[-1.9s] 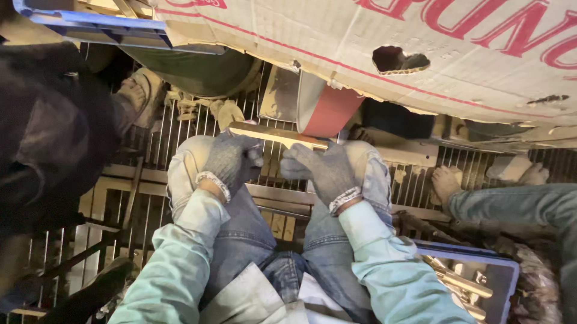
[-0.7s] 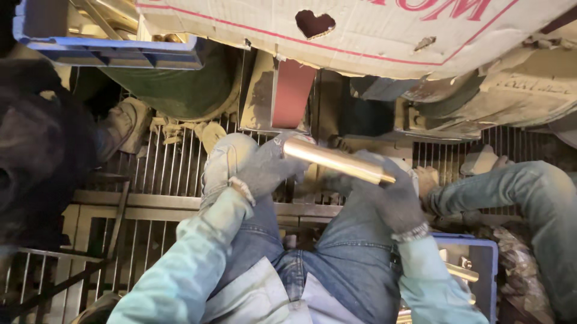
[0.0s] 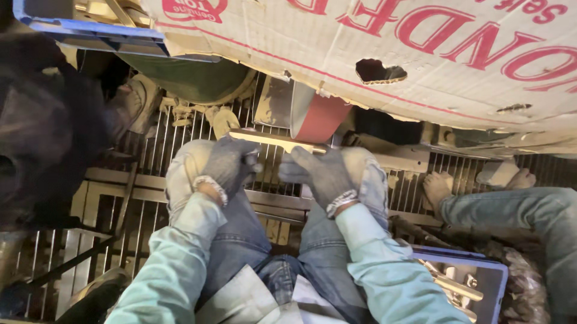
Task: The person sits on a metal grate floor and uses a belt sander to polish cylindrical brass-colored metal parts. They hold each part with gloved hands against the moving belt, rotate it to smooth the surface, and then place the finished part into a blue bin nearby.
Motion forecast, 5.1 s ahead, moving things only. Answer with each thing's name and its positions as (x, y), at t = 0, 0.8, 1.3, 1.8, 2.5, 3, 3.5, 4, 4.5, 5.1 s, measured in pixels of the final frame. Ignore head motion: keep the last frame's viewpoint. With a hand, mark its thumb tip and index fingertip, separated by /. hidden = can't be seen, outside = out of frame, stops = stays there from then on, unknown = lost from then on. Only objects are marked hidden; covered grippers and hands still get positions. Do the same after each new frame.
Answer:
brass lever handle: (279, 141) (342, 156) (274, 144) (347, 158) (295, 149) (332, 154) (287, 147) (343, 158) (270, 144) (338, 156)
left hand: (257, 142)/(255, 143) (316, 153)/(315, 161) (250, 146)/(250, 150) (320, 157)/(321, 163) (267, 159)/(274, 157) (307, 157)/(309, 163) (262, 149)/(262, 156) (315, 158)/(316, 165) (247, 148)/(250, 148) (305, 166)/(307, 165)
right hand: (299, 151)/(298, 149) (361, 167)/(356, 166) (294, 153)/(291, 153) (364, 172)/(361, 165) (315, 160)/(312, 157) (351, 166)/(344, 163) (307, 154)/(305, 154) (360, 169)/(354, 167) (291, 152)/(287, 154) (356, 163)/(348, 161)

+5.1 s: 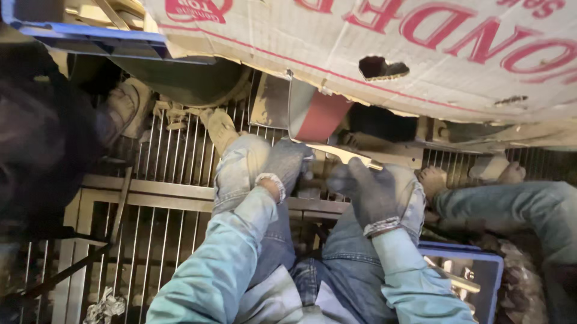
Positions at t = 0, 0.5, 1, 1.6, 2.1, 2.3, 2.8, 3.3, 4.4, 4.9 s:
brass lever handle: (337, 153) (275, 142) (345, 157) (270, 146) (346, 156) (355, 190) (360, 241) (342, 192) (277, 139) (353, 167)
left hand: (304, 163)/(307, 162) (251, 165)/(256, 162) (308, 164)/(312, 161) (247, 155)/(250, 161) (317, 160)/(316, 161) (318, 184)/(325, 176) (329, 246)/(336, 212) (309, 197)/(310, 172) (253, 146)/(251, 150) (325, 162)/(325, 167)
right hand: (356, 160)/(348, 157) (295, 149)/(291, 151) (362, 165)/(354, 166) (288, 150)/(284, 157) (367, 165)/(357, 169) (375, 208)/(379, 190) (371, 256)/(380, 226) (361, 212)/(360, 189) (297, 146)/(290, 151) (372, 183)/(366, 173)

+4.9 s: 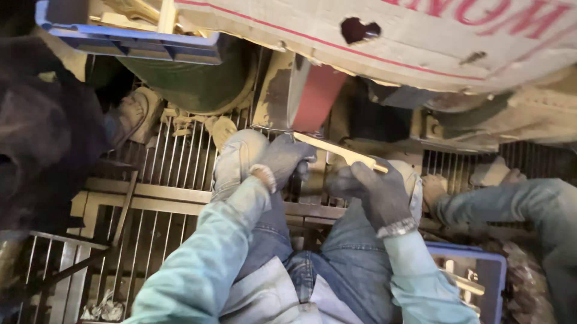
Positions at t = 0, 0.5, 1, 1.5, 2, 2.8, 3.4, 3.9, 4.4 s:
brass lever handle: (340, 152) (313, 190) (164, 60) outside hidden hidden hidden hidden hidden
brass lever handle: hidden hidden hidden hidden hidden hidden (457, 248) (308, 200) (333, 148)
left hand: (313, 150)/(314, 156) (265, 164)/(283, 166) (85, 52)/(125, 58) (149, 37)/(153, 39) (277, 160)/(284, 167) (283, 167)/(290, 166) (321, 189)/(325, 190) (261, 203)/(272, 186) (305, 146)/(307, 146)
right hand: (358, 166)/(354, 160) (327, 213)/(334, 182) (285, 192)/(286, 176) (280, 178)/(284, 164) (327, 201)/(332, 176) (419, 269)/(430, 260) (482, 256)/(474, 248) (329, 224)/(333, 193) (350, 160)/(349, 153)

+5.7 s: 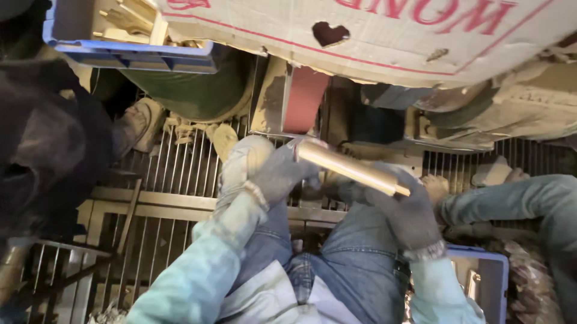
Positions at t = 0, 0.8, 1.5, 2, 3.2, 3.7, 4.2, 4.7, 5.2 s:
brass lever handle: (352, 168) (302, 136) (334, 142) (275, 139) (260, 138) (339, 147) (263, 141) (335, 149) (265, 140)
left hand: (313, 167)/(320, 152) (279, 143)/(282, 143) (308, 144)/(309, 147) (254, 140)/(254, 145) (236, 142)/(236, 141) (314, 155)/(316, 161) (239, 145)/(241, 145) (311, 155)/(315, 160) (242, 145)/(245, 149)
right hand: (369, 193)/(372, 169) (319, 142)/(314, 140) (352, 149)/(346, 147) (293, 145)/(287, 150) (279, 142)/(280, 140) (357, 155)/(353, 154) (281, 144)/(281, 146) (353, 157)/(349, 155) (282, 145)/(282, 147)

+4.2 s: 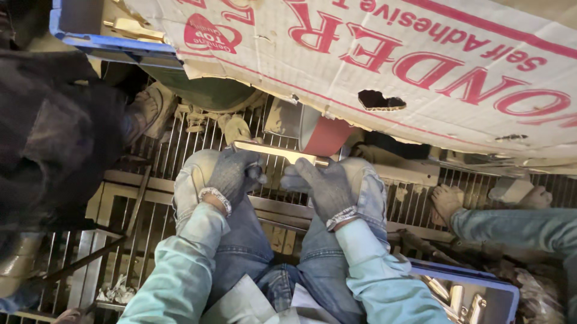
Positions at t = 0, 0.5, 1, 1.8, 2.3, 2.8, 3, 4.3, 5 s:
brass lever handle: (281, 153) (356, 167) (283, 152) (290, 152) (348, 166) (283, 154) (294, 154) (358, 227) (238, 143)
left hand: (255, 154)/(257, 155) (328, 168)/(332, 173) (258, 155)/(261, 159) (262, 157)/(267, 165) (315, 170)/(318, 173) (258, 161)/(260, 172) (268, 160)/(272, 168) (325, 238)/(332, 205) (186, 103)/(203, 117)
right hand: (301, 161)/(299, 160) (376, 181)/(370, 176) (302, 162)/(300, 161) (309, 161)/(304, 166) (367, 174)/(361, 174) (302, 160)/(297, 170) (314, 163)/(308, 166) (375, 254)/(384, 217) (312, 218)/(313, 192)

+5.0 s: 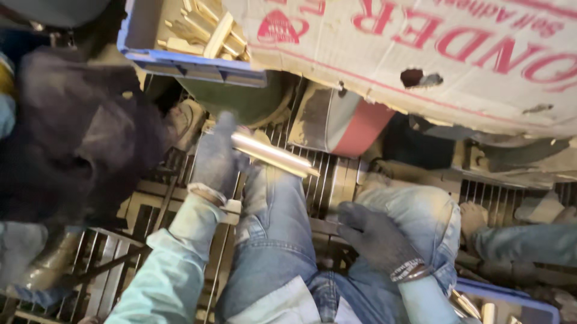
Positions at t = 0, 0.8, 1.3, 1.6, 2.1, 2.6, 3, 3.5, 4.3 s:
brass lever handle: hidden hidden hidden hidden outside (456, 294) (372, 273) (395, 216) (315, 167)
left hand: (232, 119)/(244, 132) (332, 190)/(340, 188) (345, 213)/(348, 212) (346, 213)/(348, 212) (355, 216)/(357, 213) (380, 227)/(383, 232) (342, 219)/(355, 233) (359, 225)/(363, 205) (290, 168)/(291, 164)
right hand: (339, 228)/(339, 205) (359, 217)/(359, 203) (485, 319)/(498, 311) (442, 320)/(458, 307) outside/(487, 315) (457, 292)/(419, 285) (385, 312)/(372, 269) (412, 238)/(416, 212) (330, 177)/(327, 177)

